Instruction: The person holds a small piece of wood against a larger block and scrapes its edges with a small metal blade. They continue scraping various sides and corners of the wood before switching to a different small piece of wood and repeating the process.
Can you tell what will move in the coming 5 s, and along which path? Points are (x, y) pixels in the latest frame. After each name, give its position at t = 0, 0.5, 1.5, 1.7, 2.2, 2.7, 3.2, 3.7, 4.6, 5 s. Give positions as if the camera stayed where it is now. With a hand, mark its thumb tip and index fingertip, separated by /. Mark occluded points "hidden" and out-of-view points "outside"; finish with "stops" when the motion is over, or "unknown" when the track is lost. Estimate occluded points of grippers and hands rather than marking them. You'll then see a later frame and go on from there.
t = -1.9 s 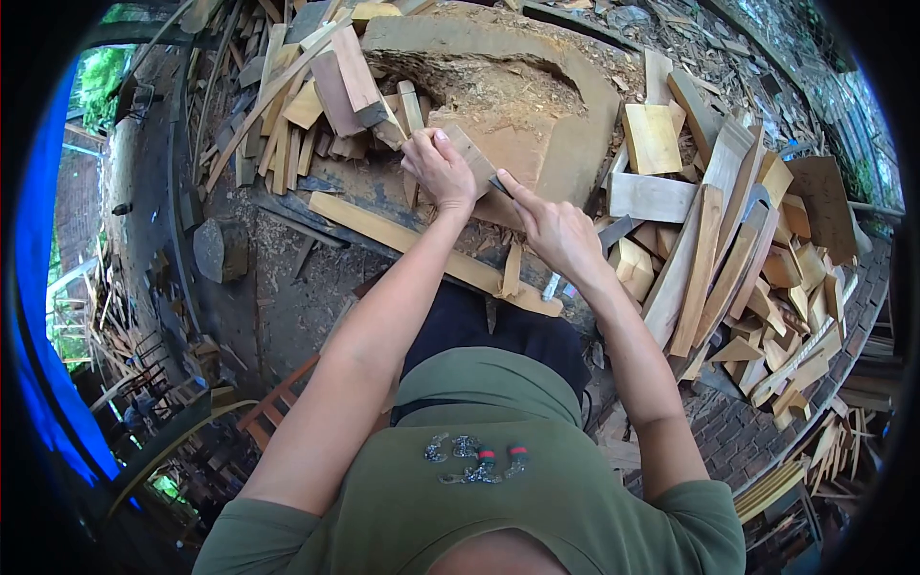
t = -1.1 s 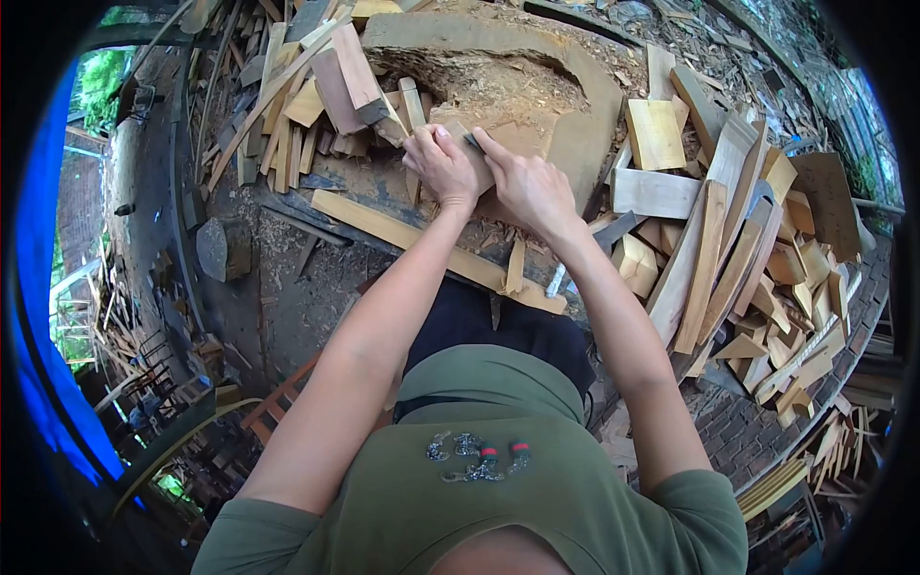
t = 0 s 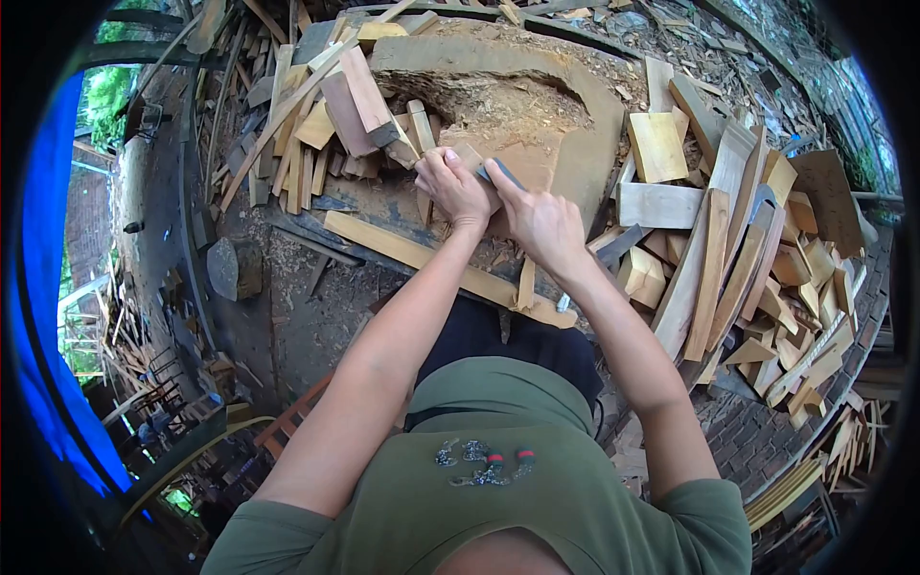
small rectangular wood block: (471, 172) (481, 170) (481, 193) (481, 190) (475, 194) (490, 188) (496, 179) (496, 177) stops
metal scraping blade with long handle: (494, 172) (531, 209) (518, 253) (526, 250) (531, 240) (519, 233) (506, 229) (510, 223) (506, 203) (507, 168)
left hand: (449, 152)/(448, 155) (456, 147)/(451, 149) (472, 220)/(480, 136) (453, 203)/(487, 150) (477, 233)/(474, 194) (490, 225)/(485, 162) (494, 223)/(497, 130) (495, 214)/(493, 131) (500, 216)/(490, 132) (505, 213)/(486, 130)
right hand: (506, 193)/(493, 162) (543, 230)/(537, 197) (513, 274)/(529, 244) (520, 273)/(537, 245) (527, 264)/(543, 236) (516, 256)/(529, 230) (505, 253)/(518, 226) (507, 250)/(520, 222) (505, 230)/(520, 197) (507, 195)/(520, 165)

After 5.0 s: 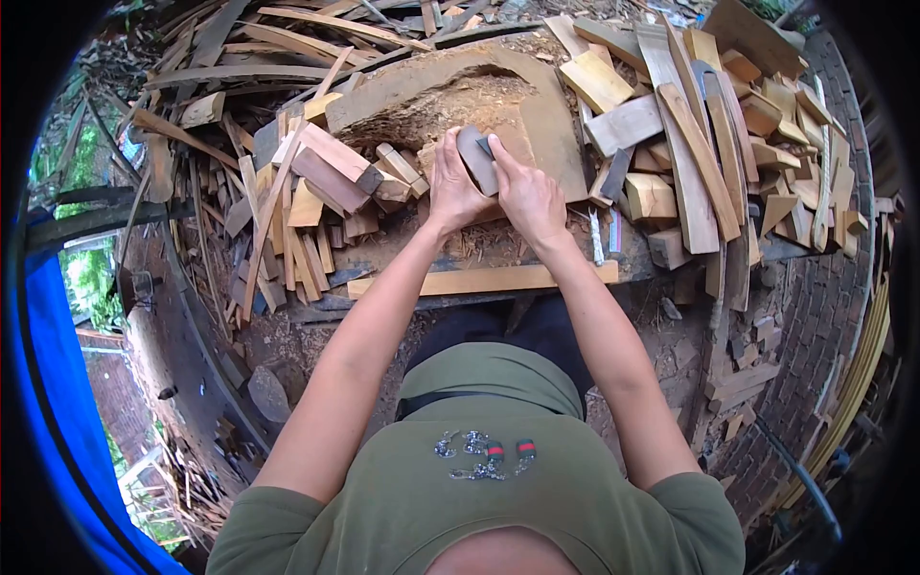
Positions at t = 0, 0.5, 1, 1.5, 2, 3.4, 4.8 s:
metal scraping blade with long handle: (487, 147) (497, 168) (482, 136) (482, 145) (523, 187) (505, 184) (507, 178)
right hand: (499, 169)/(496, 140) (506, 182)/(499, 155) (497, 158)/(489, 132) (499, 167)/(489, 138) (534, 206)/(528, 176) (519, 202)/(511, 175) (519, 195)/(512, 168)

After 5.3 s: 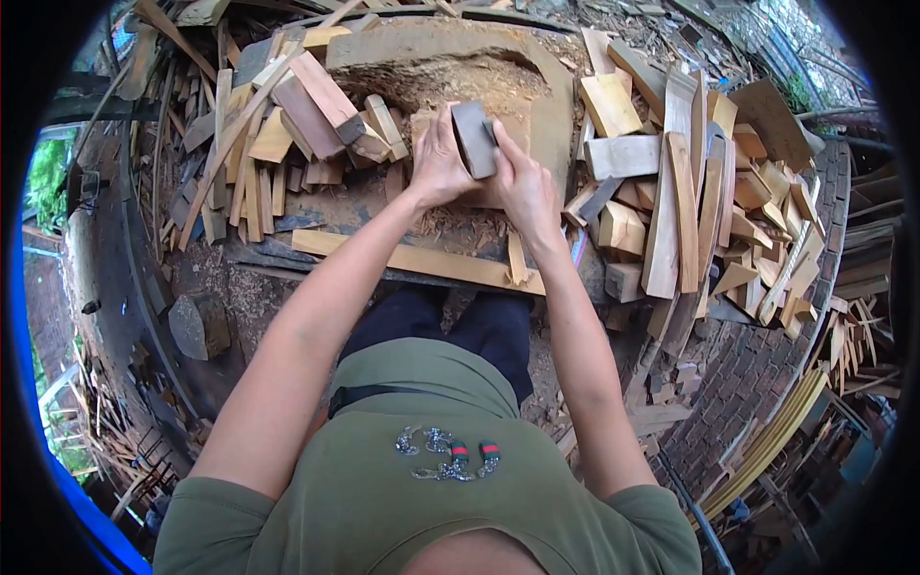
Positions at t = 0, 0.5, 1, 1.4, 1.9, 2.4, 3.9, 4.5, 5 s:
metal scraping blade with long handle: (492, 134) (495, 147) (487, 119) (498, 143) (485, 112) (481, 123) (478, 118) (546, 181) (506, 179)
right hand: (504, 157)/(502, 129) (502, 164)/(500, 138) (498, 135)/(497, 108) (504, 158)/(502, 134) (496, 128)/(491, 104) (491, 135)/(487, 110) (490, 140)/(484, 112) (552, 201)/(552, 174) (513, 197)/(511, 175)

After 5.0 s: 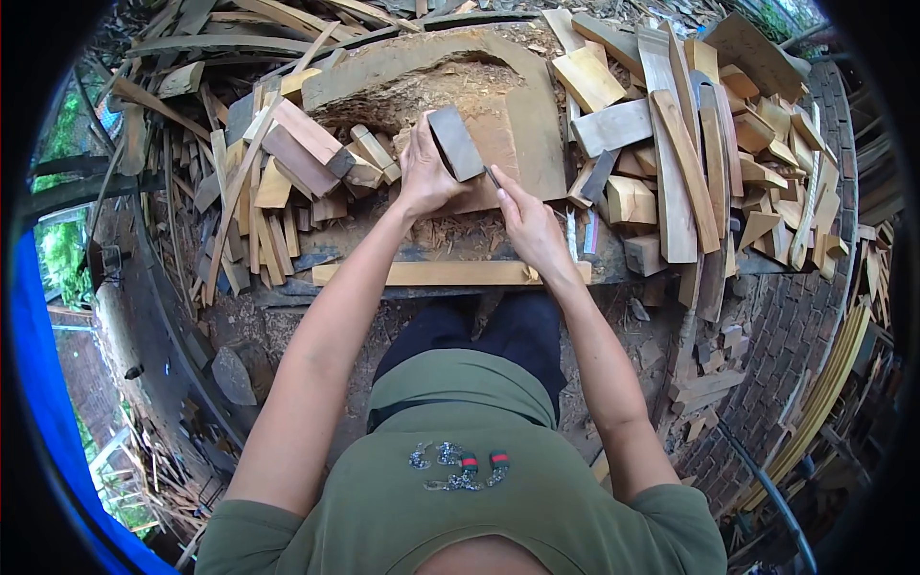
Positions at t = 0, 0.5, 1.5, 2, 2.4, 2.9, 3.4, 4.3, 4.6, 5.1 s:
small rectangular wood block: (456, 144) (454, 144) (443, 135) (440, 132) (455, 154) (457, 158) (491, 177) (485, 170) stops
metal scraping blade with long handle: (493, 177) (487, 165) (478, 146) (478, 139) (499, 158) (507, 142) (512, 160) (526, 205) (524, 194) (523, 191)
left hand: (475, 185)/(421, 108) (478, 183)/(425, 106) (476, 177)/(418, 106) (477, 166)/(412, 103) (485, 201)/(419, 128) (450, 182)/(445, 146) (482, 210)/(500, 154) (483, 135)/(480, 129) stops
right hand: (503, 193)/(498, 172) (500, 181)/(491, 161) (493, 161)/(488, 143) (491, 158)/(485, 141) (505, 177)/(503, 155) (503, 159)/(511, 140) (523, 173)/(517, 162) (535, 228)/(536, 199) (531, 218)/(533, 192) (531, 217)/(532, 190)

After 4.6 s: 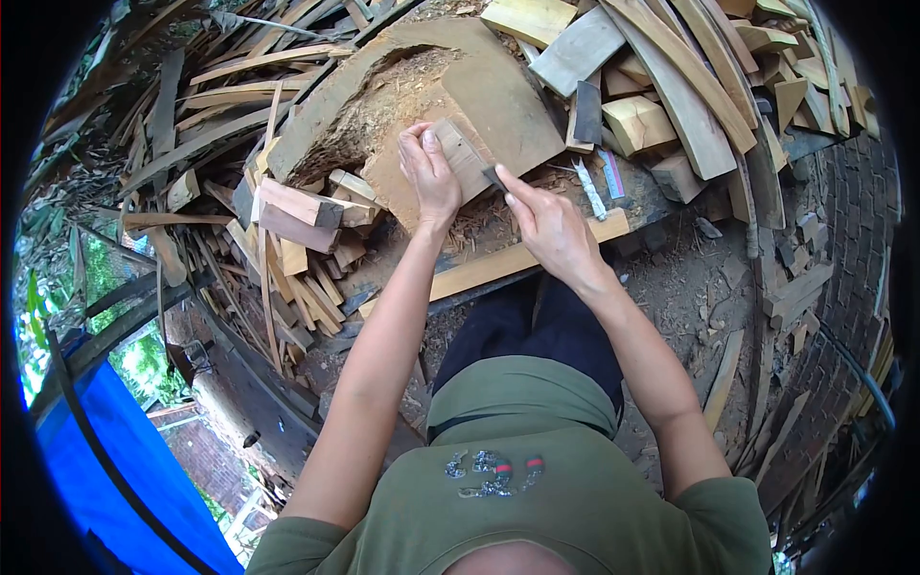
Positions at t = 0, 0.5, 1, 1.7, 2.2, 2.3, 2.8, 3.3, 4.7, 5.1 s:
metal scraping blade with long handle: (494, 177) (491, 175) (486, 164) (494, 173) (585, 288) (582, 281) (494, 152) (470, 150) (442, 125) (438, 122)
left hand: (427, 133)/(428, 128) (427, 132)/(427, 127) (427, 133)/(427, 128) (429, 131)/(426, 123) (469, 346)/(473, 329) (469, 348)/(472, 330) (423, 138)/(406, 118) (427, 130)/(426, 126) (423, 131)/(422, 129) (418, 130)/(418, 130)
right hand: (512, 199)/(504, 169) (510, 199)/(501, 169) (506, 188)/(496, 159) (512, 191)/(504, 162) (575, 314)/(585, 289) (572, 306)/(585, 287) (509, 169)/(515, 143) (495, 169)/(478, 145) (462, 138)/(448, 114) (462, 138)/(443, 112)

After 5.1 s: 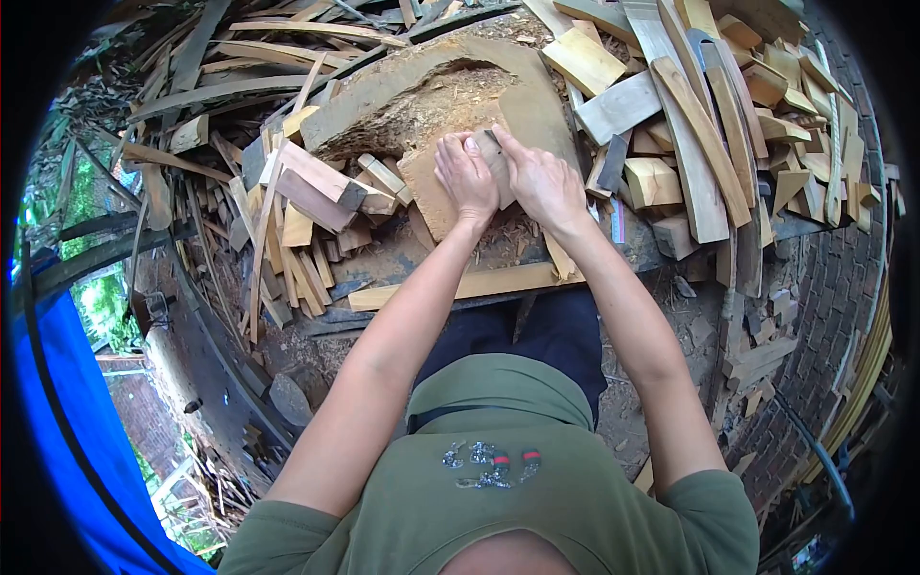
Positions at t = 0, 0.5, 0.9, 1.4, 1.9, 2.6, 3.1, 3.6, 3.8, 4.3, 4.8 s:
metal scraping blade with long handle: (493, 138) (485, 133) (485, 134) (489, 126) (495, 134) (541, 178) (539, 192) (528, 181) (528, 180) (507, 158) (506, 153)
left hand: (471, 140)/(468, 139) (472, 139)/(468, 139) (470, 138)/(466, 138) (468, 135)/(463, 134) (466, 134)/(462, 133) (466, 134)/(462, 132) (479, 145)/(454, 123) stops
right hand: (512, 159)/(499, 131) (510, 159)/(495, 130) (507, 160)/(494, 131) (510, 150)/(492, 120) (507, 156)/(490, 128) (562, 200)/(545, 166) (551, 207)/(542, 184) (542, 201)/(533, 174) (542, 207)/(535, 174) (523, 184)/(512, 152) (524, 178)/(513, 147)

